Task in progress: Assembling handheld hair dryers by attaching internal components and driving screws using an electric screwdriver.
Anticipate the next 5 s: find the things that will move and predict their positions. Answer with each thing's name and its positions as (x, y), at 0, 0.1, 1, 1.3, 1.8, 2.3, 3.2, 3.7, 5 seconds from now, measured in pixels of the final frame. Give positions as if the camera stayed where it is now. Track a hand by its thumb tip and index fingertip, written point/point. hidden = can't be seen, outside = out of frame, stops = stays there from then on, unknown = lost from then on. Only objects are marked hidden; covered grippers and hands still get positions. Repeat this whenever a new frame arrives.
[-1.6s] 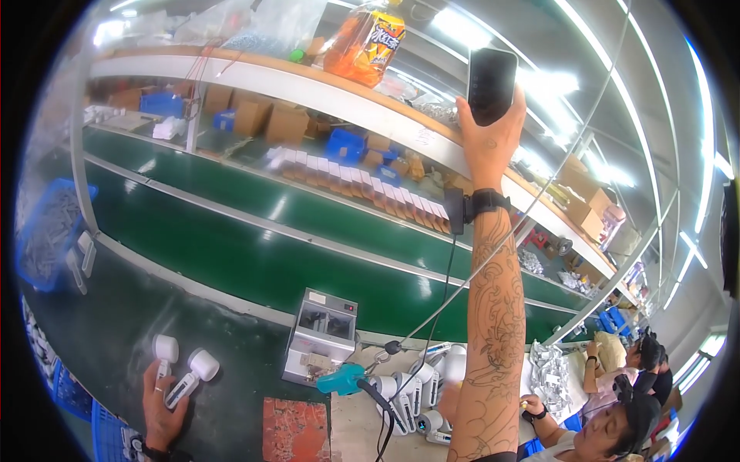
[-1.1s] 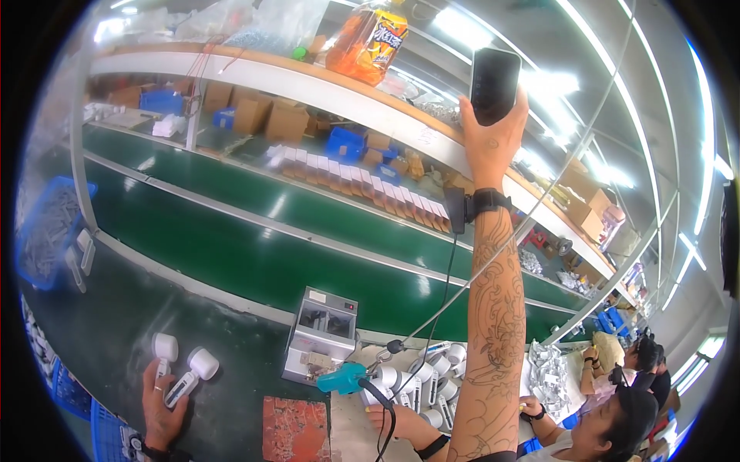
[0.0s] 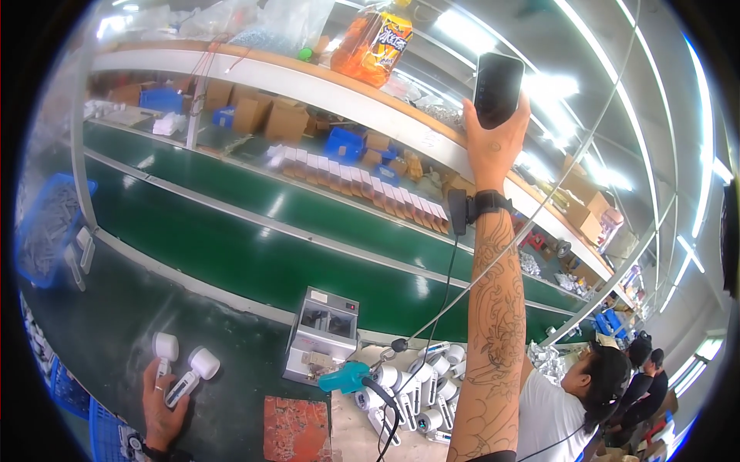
teal electric screwdriver: (345, 378) (345, 378) (345, 378) (345, 378) (345, 378) (345, 378) (402, 431) outside (394, 383)
white handheld hair dryer: (164, 356) (164, 356) (164, 356) (165, 356) (167, 353) (163, 366) (139, 346) stops
white handheld hair dryer: (191, 377) (191, 377) (191, 377) (192, 376) (192, 372) (185, 377) (157, 353) stops
white handheld hair dryer: (377, 413) (377, 413) (377, 413) (377, 413) (377, 413) (377, 413) (377, 413) (377, 413) (331, 432)

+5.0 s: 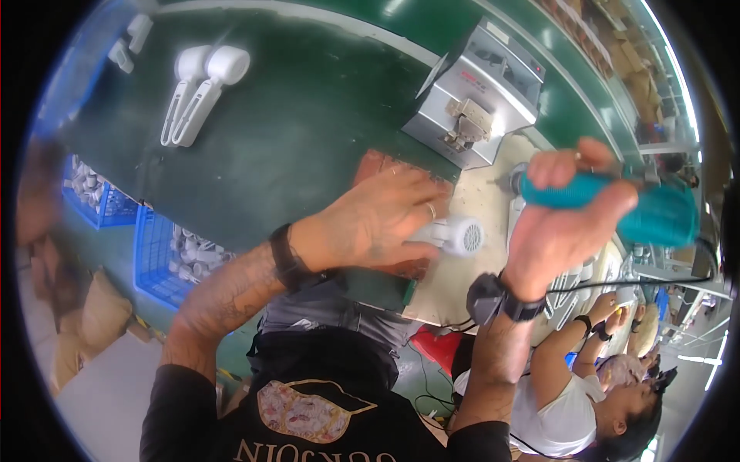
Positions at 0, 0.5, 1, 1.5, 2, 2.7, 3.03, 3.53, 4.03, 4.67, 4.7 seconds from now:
teal electric screwdriver: (607, 202) (556, 114) (562, 222) (548, 213) (573, 141) (560, 244) (545, 244) (549, 254) (549, 375) (545, 373) (546, 367)
white handheld hair dryer: (442, 234) (427, 226) (435, 225) (436, 228) (436, 223) (437, 224) (435, 223) (426, 241) (242, 91) stops
white handheld hair dryer: (530, 201) (530, 201) (530, 201) (530, 201) (530, 201) (530, 201) (530, 201) (530, 201) (530, 201) (522, 214) (524, 221)
left hand: (435, 244)/(445, 215) (426, 245)/(438, 210) (426, 239)/(438, 206) (429, 242)/(436, 210) (426, 238)/(434, 205) (426, 227)/(440, 202) (421, 227)/(436, 202) (416, 251)/(437, 232) (328, 124)/(325, 107) (512, 234)/(499, 211) (507, 237)/(497, 214)
right hand: (635, 197)/(576, 140) (539, 90)/(505, 89) (563, 220)/(516, 173) (544, 213)/(505, 189) (562, 114)/(519, 103) (563, 248)/(517, 197) (537, 251)/(502, 206) (538, 262)/(500, 228) (532, 397)/(513, 336) (525, 390)/(511, 336) (526, 380)/(511, 327)

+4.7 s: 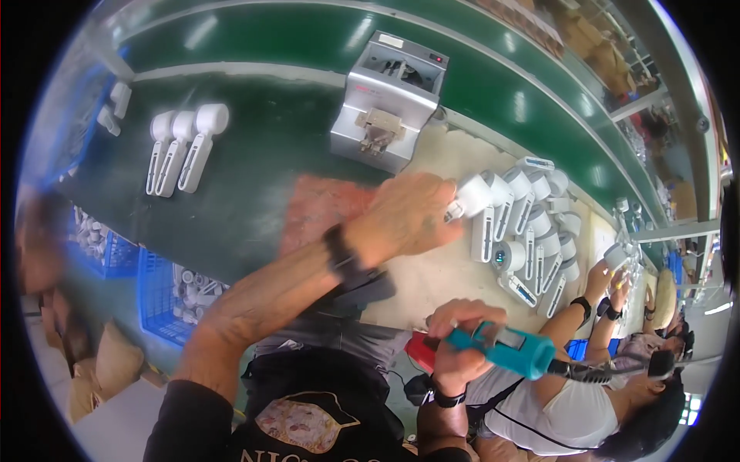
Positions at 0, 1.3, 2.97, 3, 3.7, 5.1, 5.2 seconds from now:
teal electric screwdriver: (503, 348) (426, 88) (434, 90) (433, 90) (451, 207) (527, 324) (528, 325)
white handheld hair dryer: (460, 204) (362, 222) (365, 225) (364, 225) (374, 224) (218, 144) (219, 144)
left hand: (452, 226)/(439, 207) (368, 242)/(371, 204) (371, 241)/(371, 203) (369, 240)/(370, 202) (362, 233)/(367, 203) (235, 163)/(229, 141) (321, 173)/(311, 153)
right hand: (475, 363)/(461, 311) (404, 80)/(386, 93) (408, 74)/(395, 88) (409, 75)/(394, 89) (434, 205)/(413, 185) (515, 340)/(497, 290) (517, 341)/(499, 290)

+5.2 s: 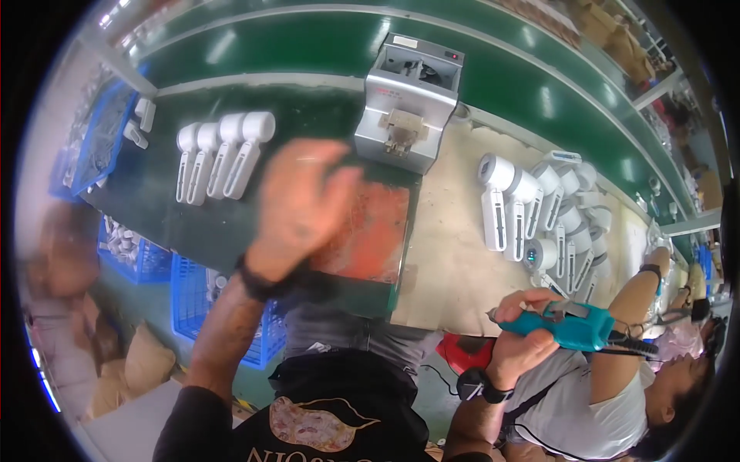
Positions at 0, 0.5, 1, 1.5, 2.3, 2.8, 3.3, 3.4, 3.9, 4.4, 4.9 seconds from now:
teal electric screwdriver: (557, 325) (552, 306) (518, 252) (492, 111) (470, 144) (469, 161) (463, 162) (464, 160) (453, 89) (476, 184) (468, 197)
white handheld hair dryer: (494, 196) (493, 178) (404, 227) (392, 223) (392, 217) (393, 220) (393, 221) (394, 221) (388, 224) (402, 222) (403, 225)
left hand: (348, 176)/(337, 156) (497, 204)/(477, 185) (401, 247)/(401, 224) (398, 236)/(397, 210) (398, 238)/(401, 204) (398, 238)/(396, 205) (398, 237)/(396, 207) (397, 237)/(396, 207) (399, 237)/(401, 204) (388, 229)/(400, 201) (388, 230)/(401, 202)
right hand: (545, 341)/(528, 289) (538, 322)/(520, 277) (501, 260)/(481, 228) (477, 89)/(444, 91) (450, 130)/(431, 126) (443, 155)/(432, 149) (433, 158)/(424, 167) (438, 153)/(426, 161) (420, 74)/(414, 84) (456, 180)/(436, 166) (440, 199)/(430, 186)

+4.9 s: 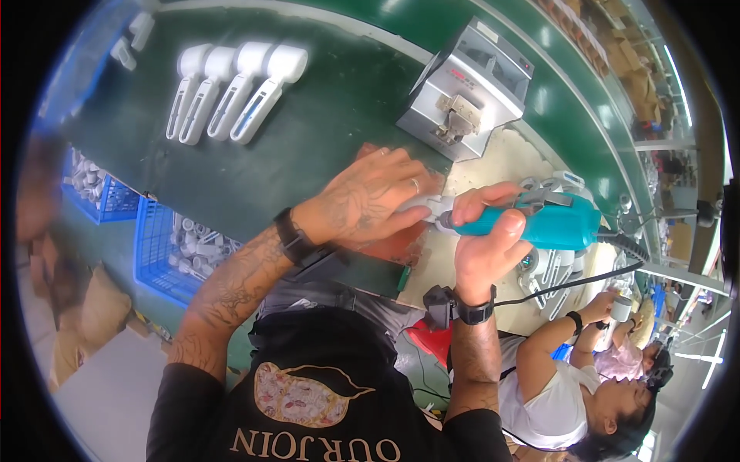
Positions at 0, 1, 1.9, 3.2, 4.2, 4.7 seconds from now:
teal electric screwdriver: (532, 221) (551, 346) (541, 344) (533, 117) (533, 180) (541, 109)
white handheld hair dryer: (430, 209) (290, 88) (283, 101) stops
white handheld hair dryer: (538, 221) (538, 221) (519, 193) (429, 202) (436, 204) (420, 202)
left hand: (417, 212)/(435, 187) (306, 121)/(308, 95) (511, 204)/(494, 183) (425, 217)/(434, 185) (429, 216)/(430, 185) (426, 217)/(438, 185)
right hand: (517, 220)/(488, 192) (549, 364)/(523, 315) (528, 366)/(511, 306) (525, 103)/(495, 99) (521, 168)/(488, 163) (530, 87)/(504, 83)

